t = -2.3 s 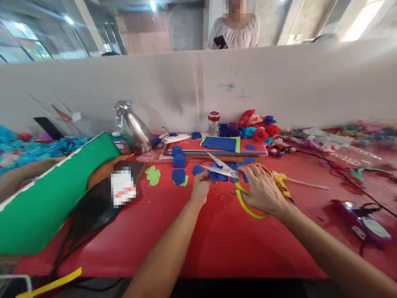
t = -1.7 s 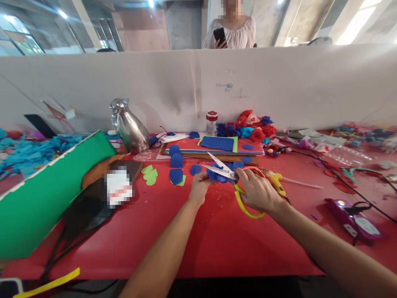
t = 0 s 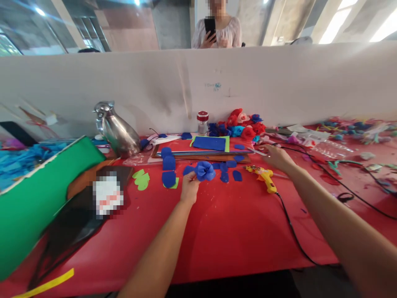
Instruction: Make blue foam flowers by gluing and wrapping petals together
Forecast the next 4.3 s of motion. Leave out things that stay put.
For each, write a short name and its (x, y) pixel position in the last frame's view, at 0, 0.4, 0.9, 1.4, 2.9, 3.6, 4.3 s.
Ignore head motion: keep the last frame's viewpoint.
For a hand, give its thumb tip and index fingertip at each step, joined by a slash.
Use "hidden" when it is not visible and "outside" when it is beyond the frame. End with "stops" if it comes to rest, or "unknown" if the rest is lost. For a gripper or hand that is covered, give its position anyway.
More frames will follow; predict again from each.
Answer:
right hand: (261, 158)/(255, 152) (210, 174)/(207, 168) (215, 175)/(212, 175) (213, 177)/(216, 175) (219, 171)/(218, 173) (215, 174)/(214, 178) (216, 173)/(216, 178)

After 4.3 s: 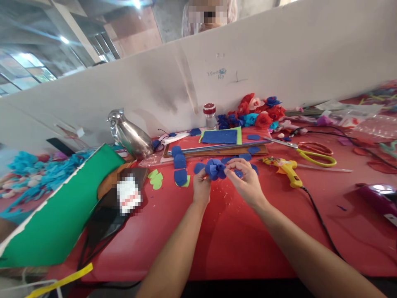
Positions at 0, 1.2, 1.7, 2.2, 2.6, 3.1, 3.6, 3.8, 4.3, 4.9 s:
right hand: (227, 169)/(227, 173) (228, 175)/(220, 178) (228, 169)/(228, 172) (232, 167)/(231, 167) (221, 174)/(224, 171) (224, 174)/(222, 170) (227, 170)/(227, 175) (226, 172)/(227, 173) (220, 176)/(224, 174) (228, 177)/(224, 177)

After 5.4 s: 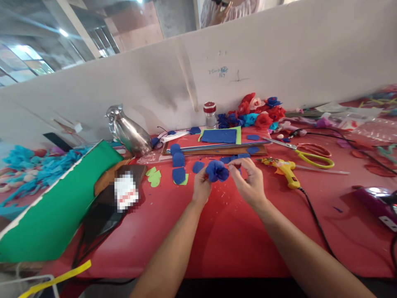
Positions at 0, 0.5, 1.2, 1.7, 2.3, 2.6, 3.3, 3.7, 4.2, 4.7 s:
blue foam flower: (216, 171) (220, 174) (217, 171) (210, 167) (214, 171) (215, 169) (215, 169) (215, 170) (212, 167) (223, 176)
left hand: (218, 174)/(220, 169) (221, 178)/(220, 173) (220, 175)/(219, 168) (213, 171)/(211, 168) (215, 174)/(215, 169) (215, 172)/(216, 169) (213, 174)/(215, 170) (212, 175)/(214, 173) (215, 174)/(214, 168) (223, 179)/(224, 172)
right hand: (231, 167)/(228, 170) (225, 169)/(226, 170) (234, 161)/(229, 161) (224, 164)/(221, 167) (222, 168)/(222, 169) (226, 169)/(224, 169) (223, 170)/(222, 172) (222, 171)/(222, 169) (233, 164)/(229, 163) (225, 168)/(225, 166)

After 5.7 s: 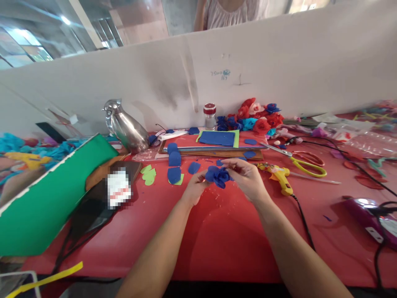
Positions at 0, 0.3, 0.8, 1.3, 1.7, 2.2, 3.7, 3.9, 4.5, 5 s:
blue foam flower: (218, 176) (216, 176) (217, 181) (224, 181) (221, 178) (216, 180) (212, 172) (211, 171) (215, 171) (210, 162)
left hand: (216, 180)/(216, 176) (215, 178)/(215, 173) (216, 181)/(216, 179) (220, 184)/(218, 185) (217, 182)/(217, 179) (214, 180)/(214, 181) (214, 177)/(214, 173) (213, 177)/(214, 174) (214, 176)/(213, 172) (211, 172)/(211, 173)
right hand: (226, 171)/(221, 164) (224, 169)/(221, 161) (225, 166)/(220, 166) (221, 173)/(219, 175) (226, 168)/(221, 167) (220, 170)/(220, 175) (222, 164)/(222, 176) (221, 167)/(219, 175) (221, 172)/(219, 172) (211, 177)/(209, 176)

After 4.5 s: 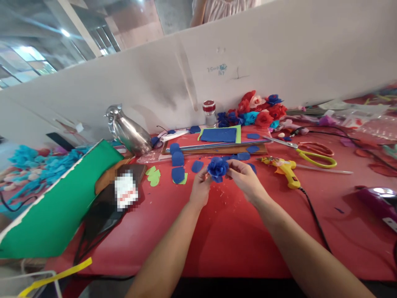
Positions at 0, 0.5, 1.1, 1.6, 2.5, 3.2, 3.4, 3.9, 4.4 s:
blue foam flower: (218, 169) (212, 159) (210, 161) (209, 161) (203, 162) (214, 168) (211, 165) (215, 162) (216, 164)
left hand: (217, 173)/(216, 170) (214, 170)/(214, 171) (214, 171)/(210, 171) (213, 171)/(211, 170) (212, 172)/(207, 168) (215, 177)/(212, 172) (214, 175)/(210, 172) (214, 173)/(206, 167) (215, 174)/(208, 169)
right hand: (223, 169)/(222, 170) (214, 175)/(213, 174) (216, 176)/(213, 177) (217, 175)/(213, 177) (217, 174)/(216, 174) (224, 172)/(219, 174) (228, 170)/(223, 171) (220, 172)/(218, 170) (221, 173)/(219, 171)

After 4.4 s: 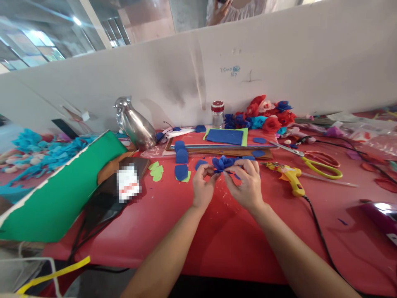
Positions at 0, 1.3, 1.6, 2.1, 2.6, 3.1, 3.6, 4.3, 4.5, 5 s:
blue foam flower: (222, 164) (216, 169) (217, 171) (215, 166) (222, 167) (215, 166) (213, 168) (213, 165) (215, 165) (220, 165)

